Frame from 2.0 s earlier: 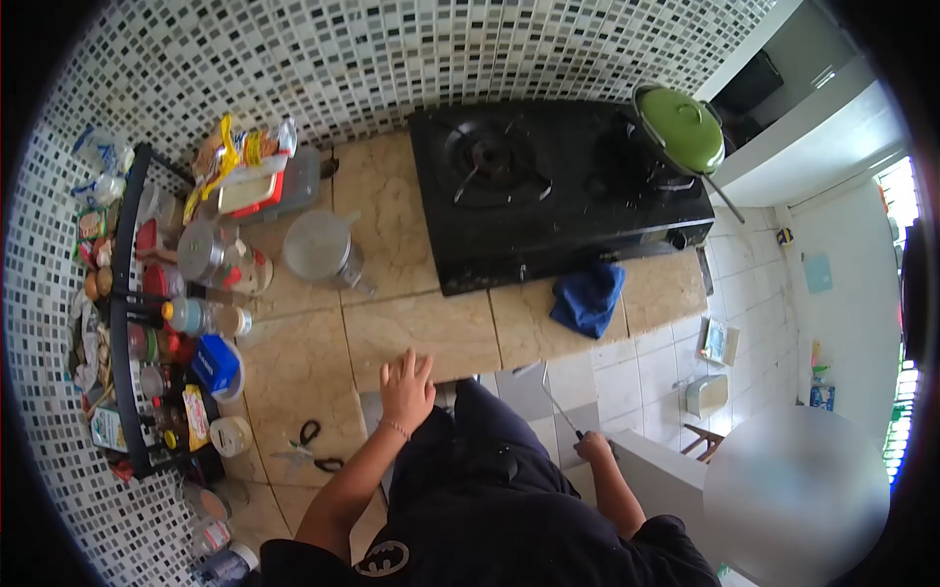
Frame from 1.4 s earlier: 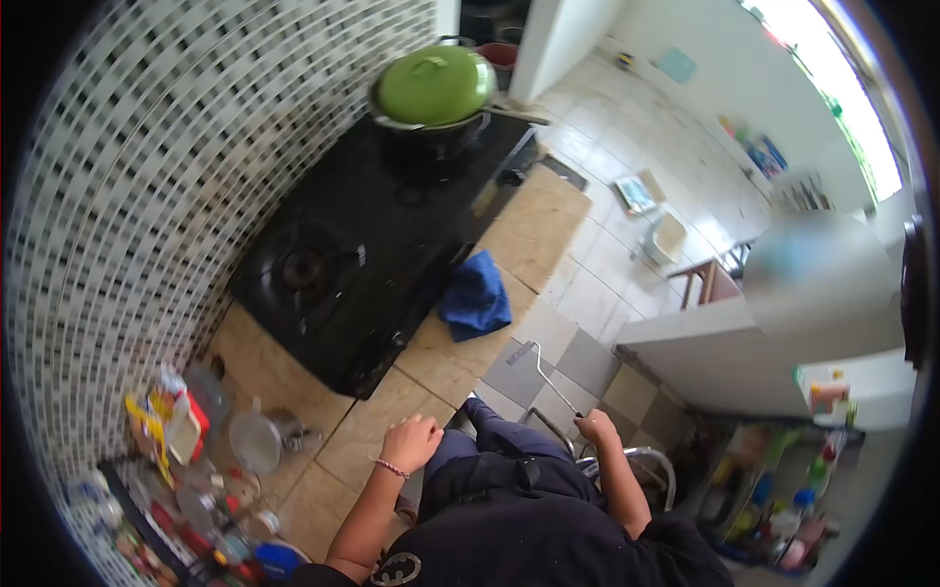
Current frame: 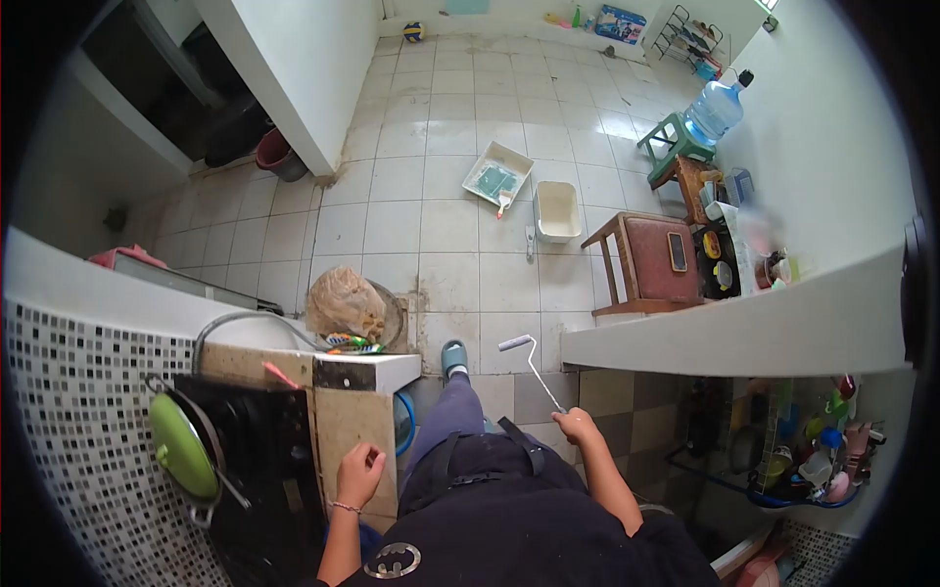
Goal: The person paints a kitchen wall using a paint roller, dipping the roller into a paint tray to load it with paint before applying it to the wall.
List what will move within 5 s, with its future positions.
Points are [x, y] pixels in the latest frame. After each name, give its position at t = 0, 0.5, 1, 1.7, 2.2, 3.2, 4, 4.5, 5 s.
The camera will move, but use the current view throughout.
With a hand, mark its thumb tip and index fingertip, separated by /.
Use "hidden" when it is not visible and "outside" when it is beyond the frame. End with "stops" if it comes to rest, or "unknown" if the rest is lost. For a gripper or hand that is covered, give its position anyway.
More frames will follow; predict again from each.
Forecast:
long-handled paint roller: [539, 377] [501, 259] [522, 153] [504, 121] [509, 140] [520, 142] [508, 143] [496, 144] [488, 149]
left hand: [385, 462]/[377, 452] [344, 149]/[363, 162] [446, 102]/[437, 110] [431, 115]/[426, 118] [445, 142]/[437, 138] [447, 144]/[443, 140] stops
right hand: [554, 416]/[566, 431] [531, 303]/[537, 315] [527, 174]/[530, 179] [487, 132]/[495, 137] [506, 151]/[506, 156] [514, 150]/[519, 153] [496, 147]/[501, 153] [482, 147]/[487, 153] [476, 150]/[480, 158]

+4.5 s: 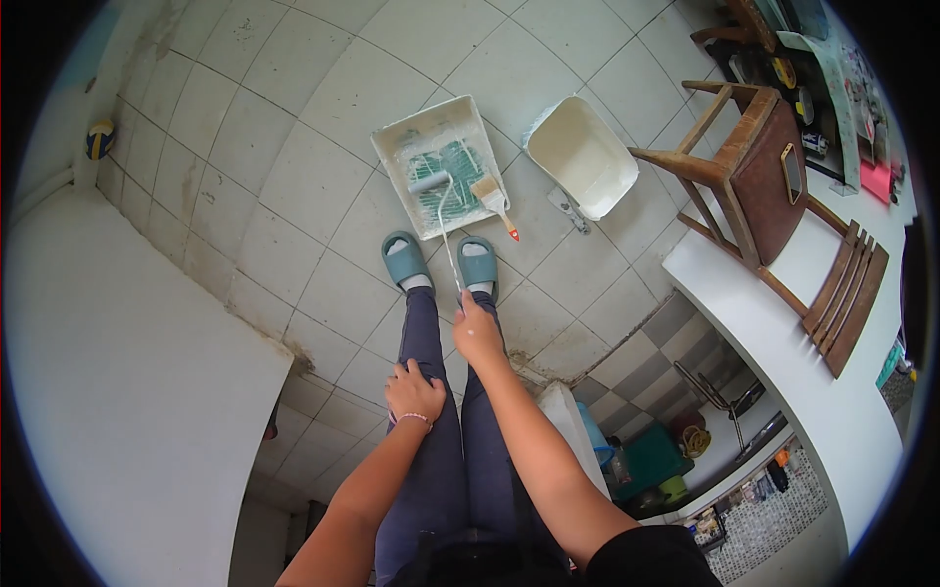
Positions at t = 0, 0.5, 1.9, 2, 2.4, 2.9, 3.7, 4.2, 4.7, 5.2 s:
long-handled paint roller: [446, 242] [455, 275] [461, 260] [470, 283] [453, 222] [456, 244] [519, 285] [530, 239] [501, 257] [460, 201]
right hand: [460, 313]/[467, 290] [467, 340]/[474, 319] [476, 325]/[484, 335] [480, 332]/[484, 353] [462, 275]/[464, 303] [468, 302]/[473, 329] [526, 354]/[527, 369] [542, 310]/[542, 325] [523, 327]/[525, 340] [478, 255]/[480, 272]

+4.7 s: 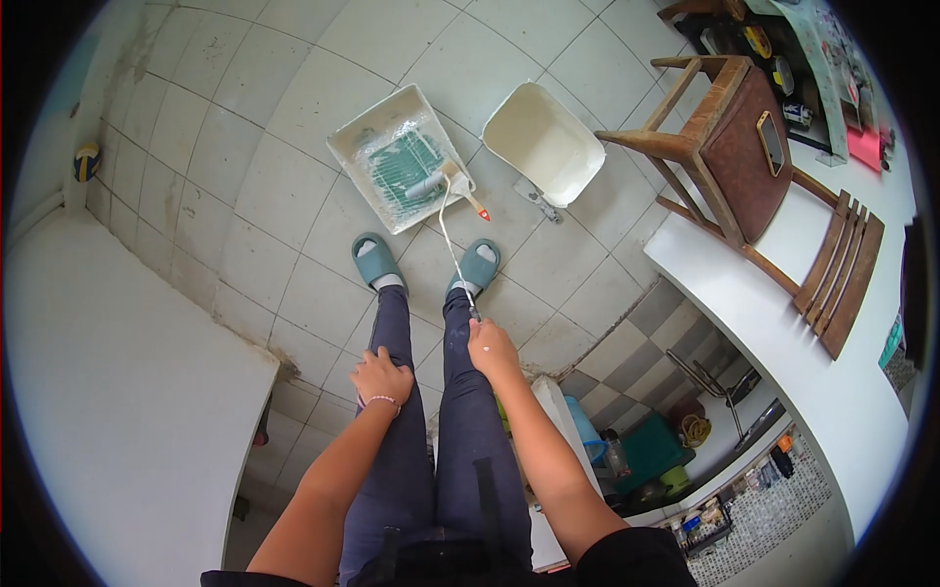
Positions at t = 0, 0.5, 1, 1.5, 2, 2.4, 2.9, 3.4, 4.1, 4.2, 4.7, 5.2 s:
long-handled paint roller: [451, 249] [404, 197] [423, 199] [437, 254] [600, 425] [663, 507] [672, 528] [716, 511] [769, 469] [779, 458] [823, 396] [820, 408]
left hand: [396, 369]/[383, 360] [389, 367]/[374, 356] [386, 363]/[370, 355] [368, 355]/[354, 350] [434, 374]/[419, 354] [635, 359]/[628, 343] [696, 383]/[688, 374] [740, 407]/[737, 400] [790, 393]/[788, 392] [797, 395]/[795, 394] [818, 381]/[817, 380] [792, 385]/[792, 385]
right hand: [476, 320]/[482, 334] [423, 249]/[430, 266] [448, 254]/[459, 273] [468, 348]/[482, 351] [564, 477]/[558, 482] [655, 515]/[642, 516] [677, 525]/[673, 526] [712, 518]/[710, 515] [764, 475]/[761, 470] [774, 465]/[772, 460] [816, 413]/[813, 409] [816, 427]/[813, 424]

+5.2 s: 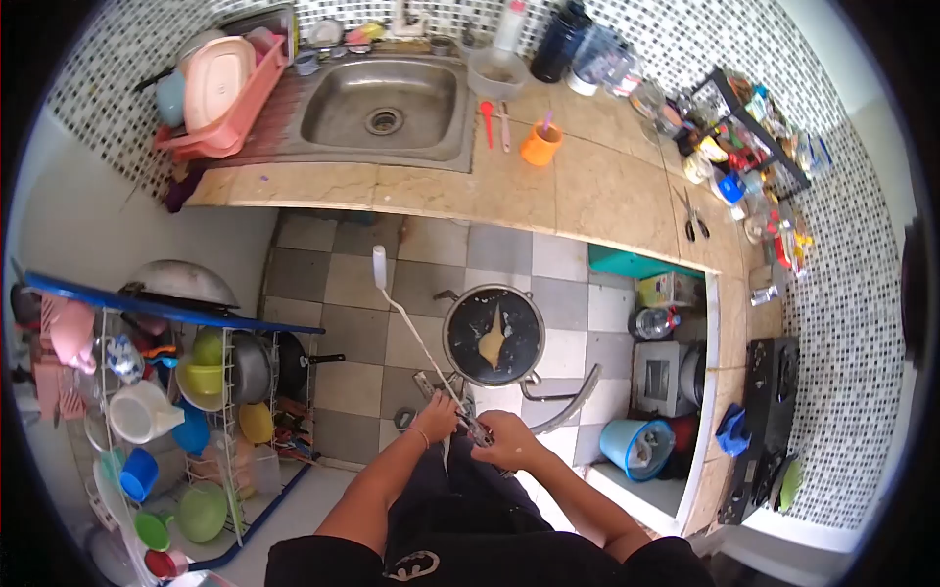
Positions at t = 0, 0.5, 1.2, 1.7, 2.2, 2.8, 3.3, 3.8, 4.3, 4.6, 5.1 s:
long-handled paint roller: [423, 346] [480, 322] [439, 361] [518, 379] [617, 338] [760, 207] hidden hidden hidden hidden hidden
left hand: [453, 426]/[452, 409] [494, 439]/[491, 431] [363, 348]/[367, 346] [410, 247]/[415, 241] [475, 234]/[484, 222] outside unknown
right hand: [478, 448]/[478, 433] [527, 441]/[533, 427] [461, 490]/[471, 476] [451, 501]/[463, 498] [527, 446]/[533, 445] [762, 299]/[761, 298] unknown

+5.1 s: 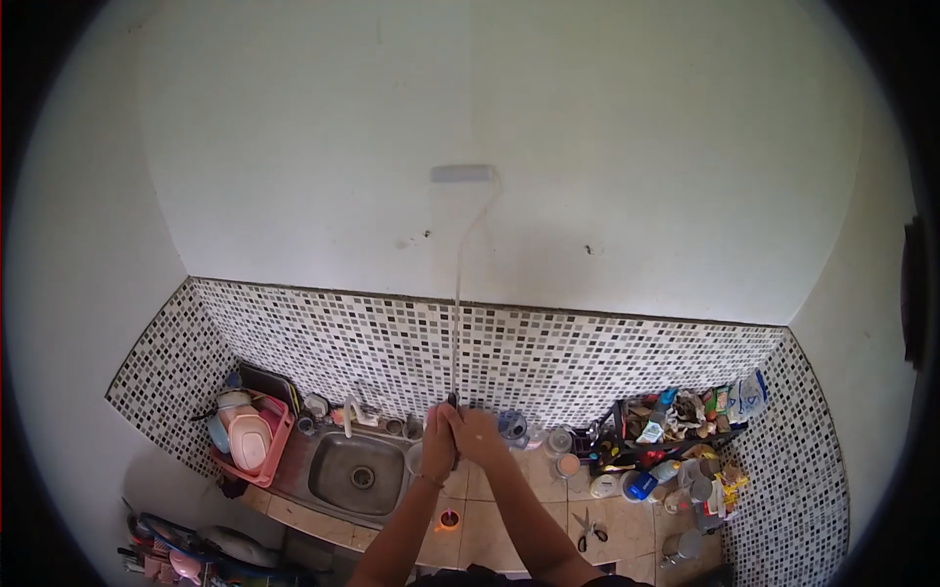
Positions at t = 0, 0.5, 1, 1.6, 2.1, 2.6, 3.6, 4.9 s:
long-handled paint roller: [457, 293] [453, 313] [451, 271] [437, 200] [441, 295] [447, 104] [453, 194] [483, 310]
left hand: [440, 410]/[453, 413] [447, 415]/[453, 441] [445, 387]/[449, 423] [425, 314]/[433, 361] [434, 401]/[442, 429] [436, 203]/[441, 263] [458, 326]/[446, 314] [484, 413]/[492, 435]
right hand: [443, 411]/[457, 418] [522, 500]/[528, 499] [525, 419]/[525, 412] [539, 437]/[533, 437] [516, 455]/[512, 457] [526, 464]/[519, 466] [527, 456]/[519, 457] [515, 495]/[509, 499]

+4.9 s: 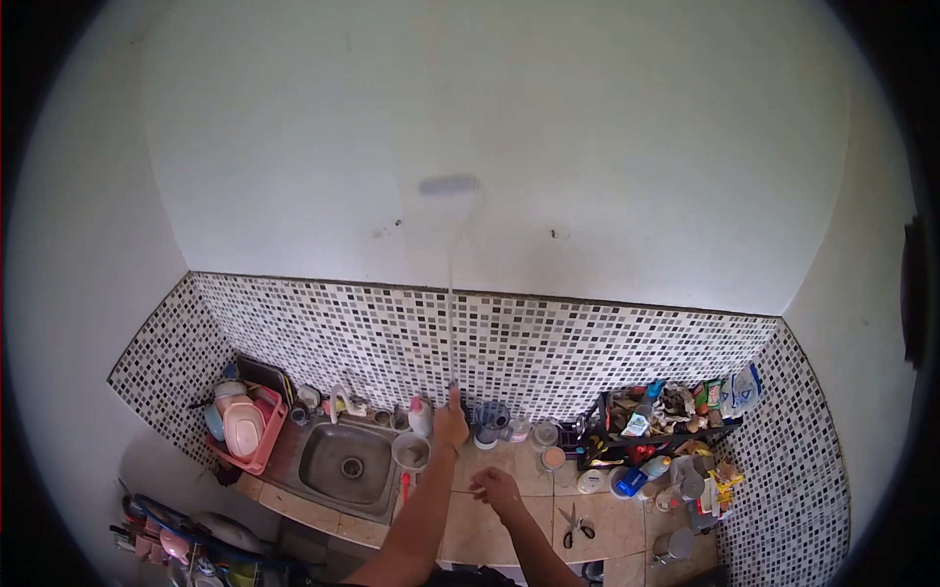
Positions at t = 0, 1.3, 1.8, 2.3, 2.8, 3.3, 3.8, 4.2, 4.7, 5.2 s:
long-handled paint roller: [451, 293] [416, 266] [398, 211] [390, 86] [413, 194] [389, 92] [413, 235] [341, 16] [314, 15] [297, 21]
left hand: [450, 393]/[461, 417] [370, 417]/[380, 420] [355, 428]/[364, 420] [341, 429]/[351, 422] [342, 441]/[345, 426] [353, 451]/[357, 443] [358, 454]/[367, 443] [357, 444]/[363, 437] [295, 257]/[274, 219] [322, 168]/[292, 118]
right hand: [477, 476]/[472, 480] [404, 383]/[405, 379] [388, 323]/[390, 335] [392, 184]/[393, 210] [402, 302]/[407, 309] [390, 188]/[393, 220] [402, 344]/[400, 362] [348, 80]/[354, 113] [319, 69]/[323, 96] [309, 60]/[308, 58]

